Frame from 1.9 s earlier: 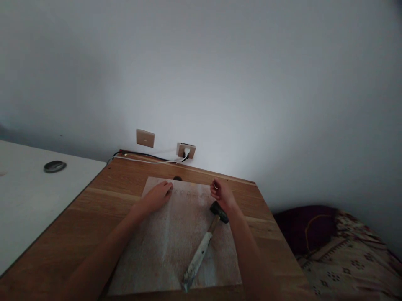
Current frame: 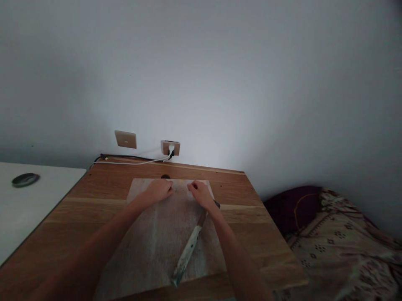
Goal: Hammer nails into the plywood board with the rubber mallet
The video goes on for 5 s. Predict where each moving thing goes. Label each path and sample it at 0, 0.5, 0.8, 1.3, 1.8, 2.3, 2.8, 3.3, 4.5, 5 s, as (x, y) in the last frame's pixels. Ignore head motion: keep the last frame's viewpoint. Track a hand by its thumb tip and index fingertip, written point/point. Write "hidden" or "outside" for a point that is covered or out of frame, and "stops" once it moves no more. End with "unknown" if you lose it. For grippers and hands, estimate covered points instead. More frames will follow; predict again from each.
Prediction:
plywood board: (166, 230) (166, 230) (166, 230) (166, 230) (166, 230) (170, 227) (120, 231) (101, 230) (181, 238) (179, 238)
black rubber mallet with white handle: (195, 237) (195, 237) (195, 237) (195, 237) (195, 237) (195, 237) (195, 237) (195, 237) (207, 250) (229, 249)
bunch of small metal nails: hidden (158, 192) (169, 198) (167, 199) (190, 213) stops
left hand: (173, 189)/(168, 189) (159, 183)/(162, 184) (169, 188)/(171, 187) (167, 187)/(171, 195) (141, 192)/(143, 182) (122, 242)/(118, 231) (44, 235)/(44, 234) (31, 238)/(25, 235) (160, 251)/(166, 243) (168, 210)/(176, 207)
right hand: (187, 183)/(189, 190) (176, 178)/(176, 179) (168, 188)/(169, 189) (185, 193)/(181, 189) (239, 226)/(236, 222) (222, 240)/(222, 233) (181, 247)/(181, 238) (158, 245)/(160, 230) (212, 230)/(212, 241) (226, 229)/(219, 234)

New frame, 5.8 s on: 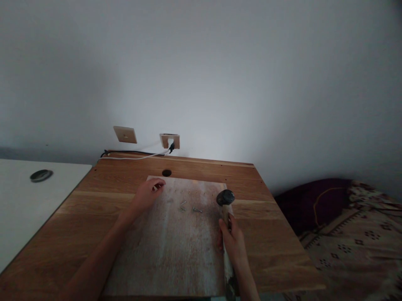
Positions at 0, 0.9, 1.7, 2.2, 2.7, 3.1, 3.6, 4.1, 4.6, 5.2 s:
black rubber mallet with white handle: (227, 236) (228, 236) (228, 237) (227, 236) (234, 229) (233, 228) (233, 227) (232, 226) (232, 233) (232, 232)
left hand: (162, 188)/(165, 188) (160, 192)/(165, 191) (210, 194)/(215, 195) (208, 193)/(214, 191) (209, 193)/(214, 192) (208, 194)/(214, 193) (210, 195)/(215, 188) (209, 194)/(214, 187) (199, 212)/(200, 212) (203, 192)/(205, 192)
right hand: (220, 218)/(219, 215) (216, 216)/(220, 221) (221, 215)/(220, 221) (220, 214)/(219, 218) (223, 204)/(222, 208) (222, 202)/(222, 207) (222, 199)/(223, 206) (220, 201)/(219, 205) (223, 205)/(222, 210) (224, 204)/(222, 210)

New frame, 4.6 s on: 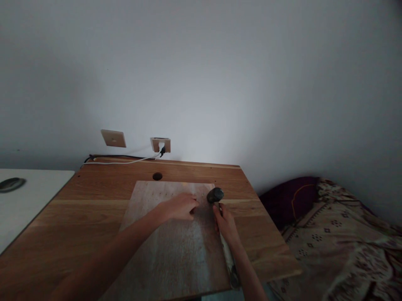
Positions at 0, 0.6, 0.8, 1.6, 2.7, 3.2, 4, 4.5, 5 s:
black rubber mallet with white handle: (222, 232) (223, 231) (223, 231) (222, 230) (213, 227) (216, 239) (216, 239) (216, 240) (208, 226)
left hand: (191, 213)/(192, 214) (195, 195)/(196, 194) (194, 194)/(196, 194) (192, 195)/(197, 195) (188, 204)/(191, 198) (186, 199)/(190, 200) (187, 194)/(189, 193) (185, 195)/(189, 195) (185, 195)/(190, 189)
right hand: (214, 205)/(213, 211) (214, 205)/(213, 210) (214, 205)/(213, 210) (213, 205)/(212, 211) (203, 203)/(201, 206) (206, 213)/(204, 214) (207, 213)/(204, 214) (206, 213)/(204, 214) (197, 201)/(197, 207)

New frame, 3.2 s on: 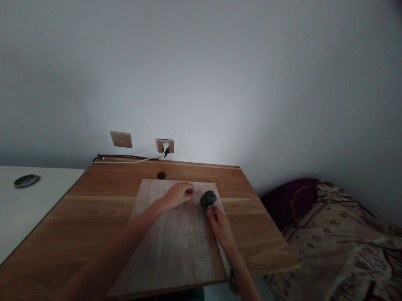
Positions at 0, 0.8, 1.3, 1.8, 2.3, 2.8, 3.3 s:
black rubber mallet with white handle: (218, 234) (218, 235) (218, 236) (210, 221) (208, 221) (206, 221) (224, 241)
left hand: (189, 197)/(192, 198) (189, 192)/(192, 191) (188, 194)/(192, 194) (188, 194)/(192, 187) (189, 194)/(194, 187) (187, 195)/(193, 185) (195, 215)/(199, 216)
right hand: (208, 210)/(206, 212) (209, 210)/(206, 211) (208, 210)/(206, 212) (199, 198)/(199, 204) (198, 197)/(197, 201) (196, 199)/(195, 202) (213, 214)/(211, 217)

